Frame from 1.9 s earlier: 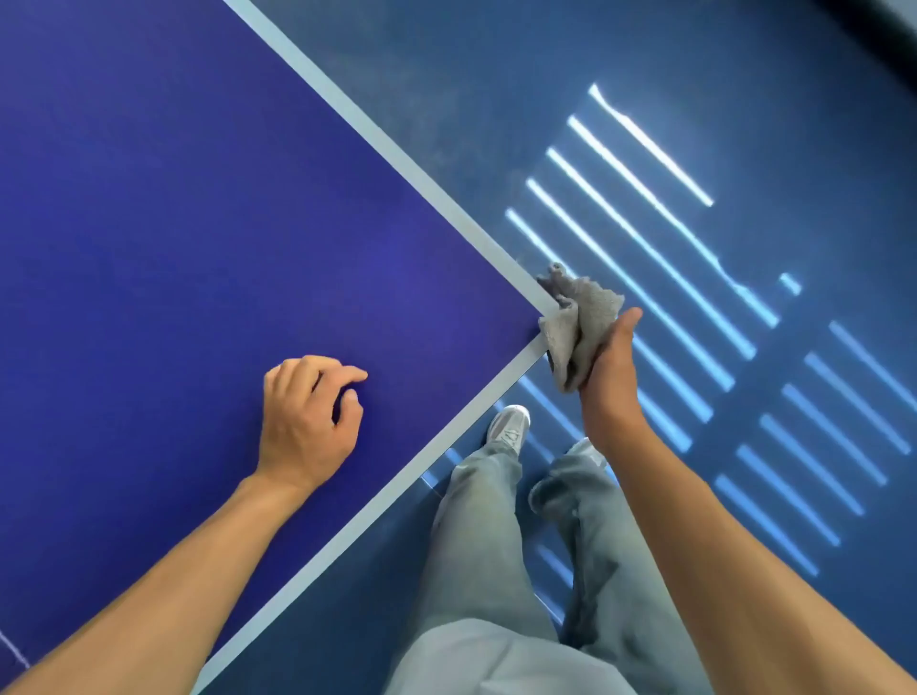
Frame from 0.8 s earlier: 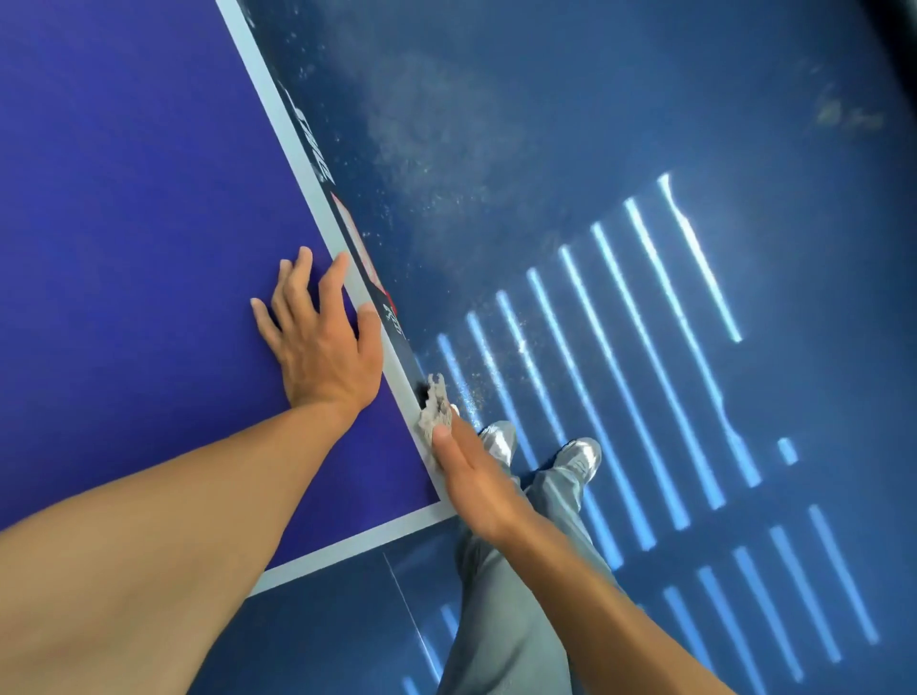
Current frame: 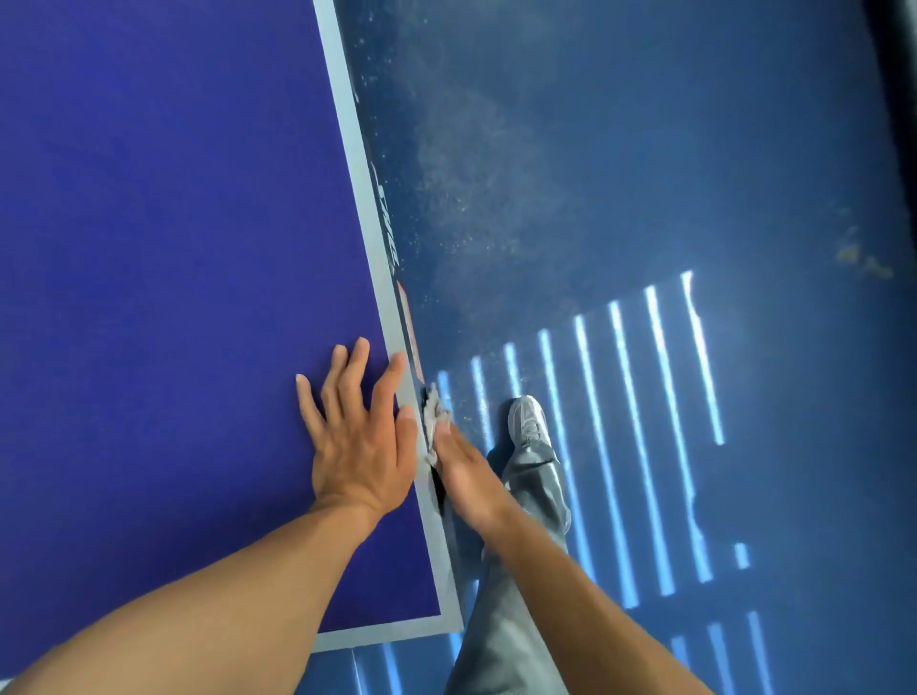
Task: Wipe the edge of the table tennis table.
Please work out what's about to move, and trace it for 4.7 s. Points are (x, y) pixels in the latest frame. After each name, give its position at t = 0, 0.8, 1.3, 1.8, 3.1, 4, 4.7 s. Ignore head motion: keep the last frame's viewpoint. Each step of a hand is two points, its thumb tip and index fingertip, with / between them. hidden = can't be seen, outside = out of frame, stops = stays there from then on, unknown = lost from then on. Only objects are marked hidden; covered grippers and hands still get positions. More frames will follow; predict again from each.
light grey rag: (433, 418) (368, 162) (397, 219) (351, 31) outside outside outside
left hand: (398, 407)/(388, 356) (396, 402)/(389, 357) (349, 311)/(337, 282) (259, 11)/outside (262, 32)/(240, 5) (253, 14)/(242, 17) outside
right hand: (436, 415)/(411, 408) (362, 163)/(368, 155) (377, 225)/(380, 213) (334, 39)/(351, 46) outside outside outside

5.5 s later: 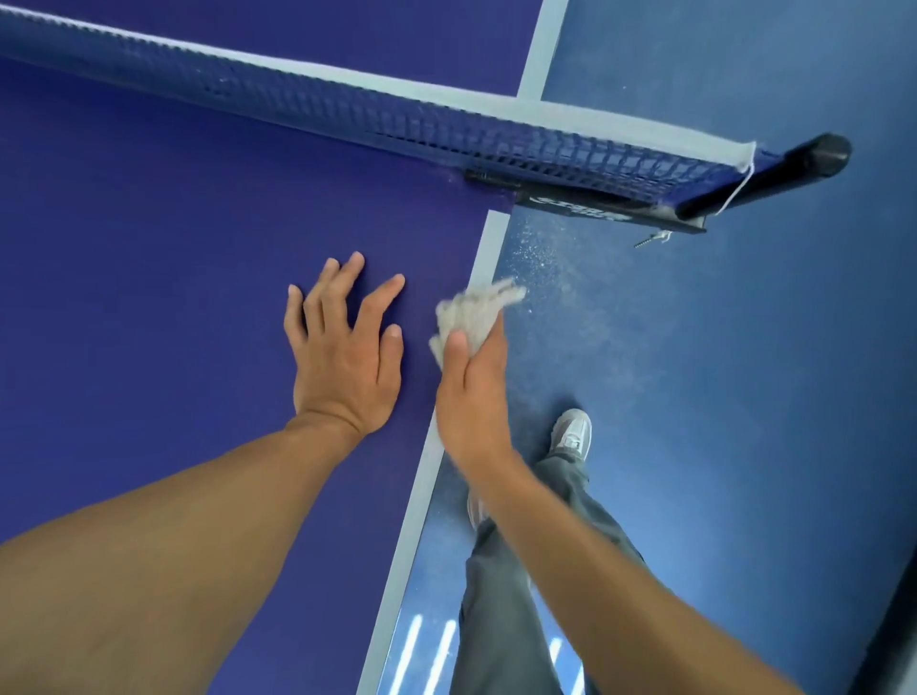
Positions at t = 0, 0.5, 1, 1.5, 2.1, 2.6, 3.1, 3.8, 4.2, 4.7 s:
light grey rag: (473, 315) (483, 326) (725, 328) (686, 83) outside outside outside outside outside outside
left hand: (384, 323)/(384, 277) (386, 323)/(383, 277) (397, 317)/(385, 278) outside outside outside outside outside outside outside
right hand: (458, 328)/(480, 297) (478, 348)/(473, 317) (736, 337)/(712, 324) (706, 67)/(674, 86) outside outside outside outside outside outside

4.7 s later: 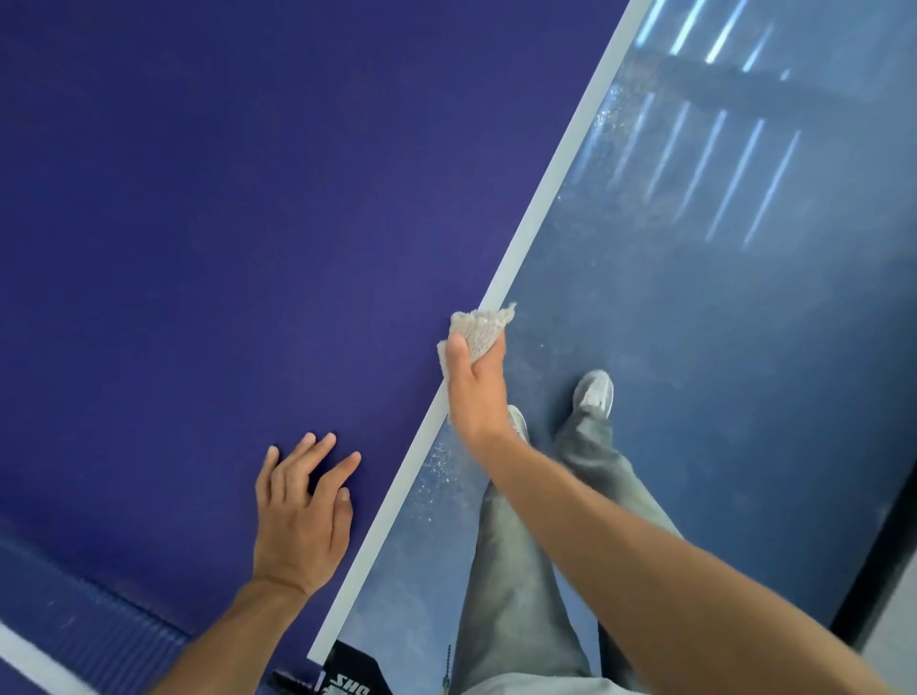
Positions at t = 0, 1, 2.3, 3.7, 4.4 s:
light grey rag: (476, 334) (590, 95) (626, 31) outside outside
left hand: (335, 480)/(345, 451) (535, 34)/(537, 14) (528, 47)/(530, 15) outside outside
right hand: (450, 338)/(492, 309) (577, 86)/(594, 82) outside/(626, 27) outside outside

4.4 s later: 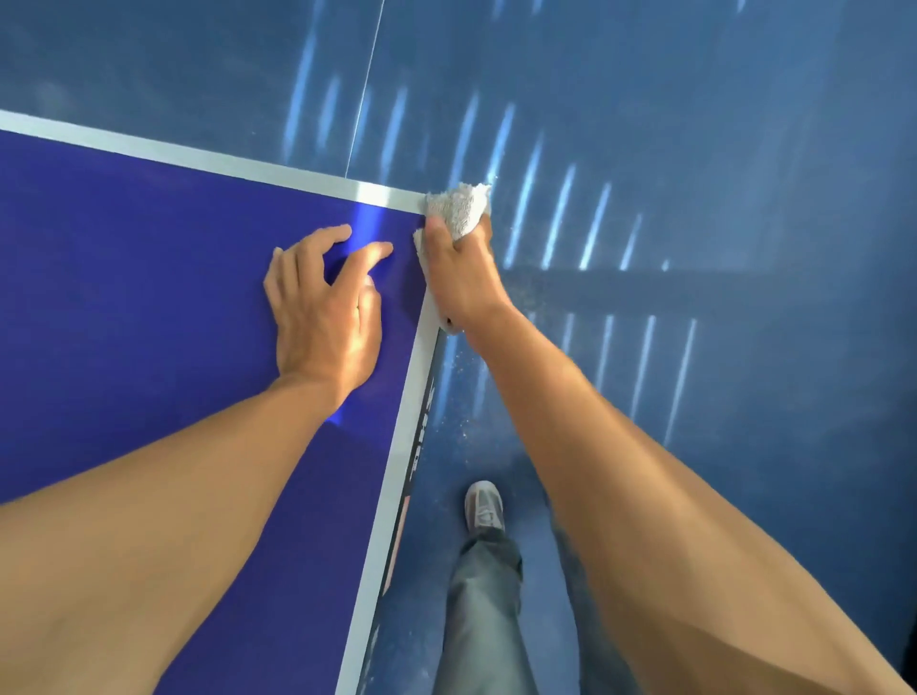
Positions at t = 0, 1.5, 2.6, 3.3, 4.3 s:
light grey rag: (456, 218) (398, 214) (324, 193) (132, 157) (161, 163)
left hand: (349, 281)/(372, 245) (363, 292)/(382, 249) (168, 208)/(136, 213) (167, 222)/(144, 227) (168, 214)/(146, 231)
right hand: (431, 222)/(463, 209) (400, 205)/(411, 205) (317, 182)/(323, 179) (116, 157)/(136, 159) (141, 167)/(158, 156)

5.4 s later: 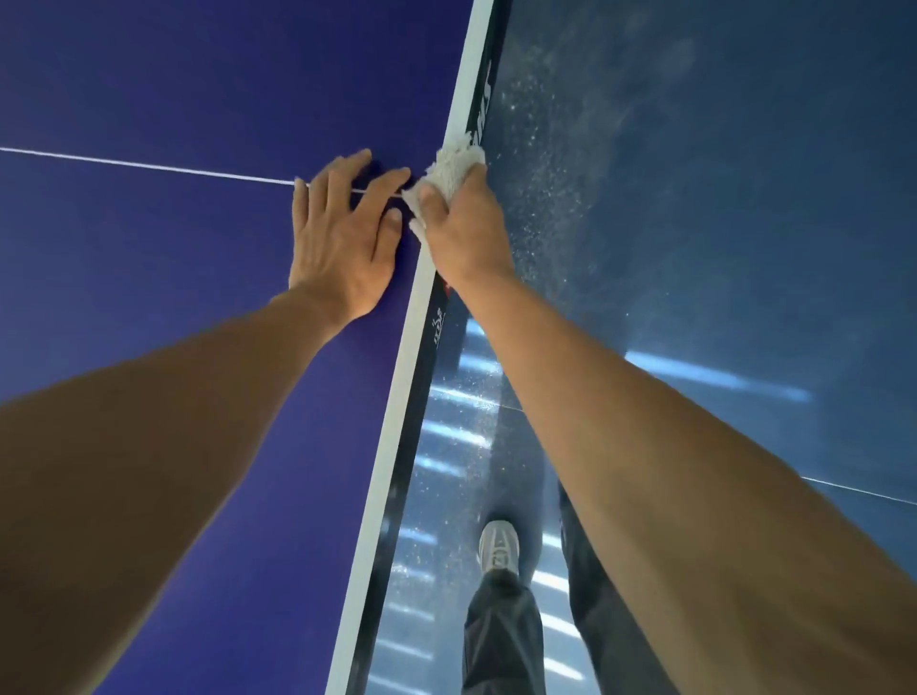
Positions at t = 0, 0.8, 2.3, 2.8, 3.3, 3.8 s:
light grey rag: (446, 176) (473, 41) outside outside outside outside
left hand: (386, 209)/(393, 175) (370, 190)/(386, 155) outside outside outside outside
right hand: (424, 186)/(466, 167) (456, 29)/(480, 37) outside outside outside outside

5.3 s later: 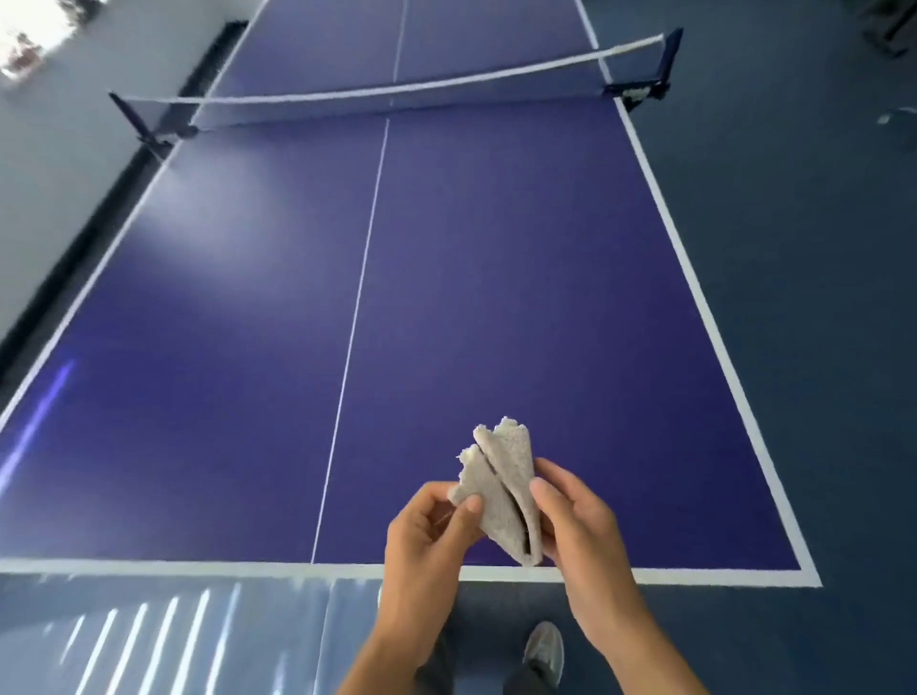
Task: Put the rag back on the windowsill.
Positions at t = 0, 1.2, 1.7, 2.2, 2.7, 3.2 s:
light grey rag: (500, 486) outside outside outside outside outside
left hand: (485, 491)/(484, 503) outside outside outside outside outside
right hand: (527, 480)/(521, 458) outside outside outside outside outside

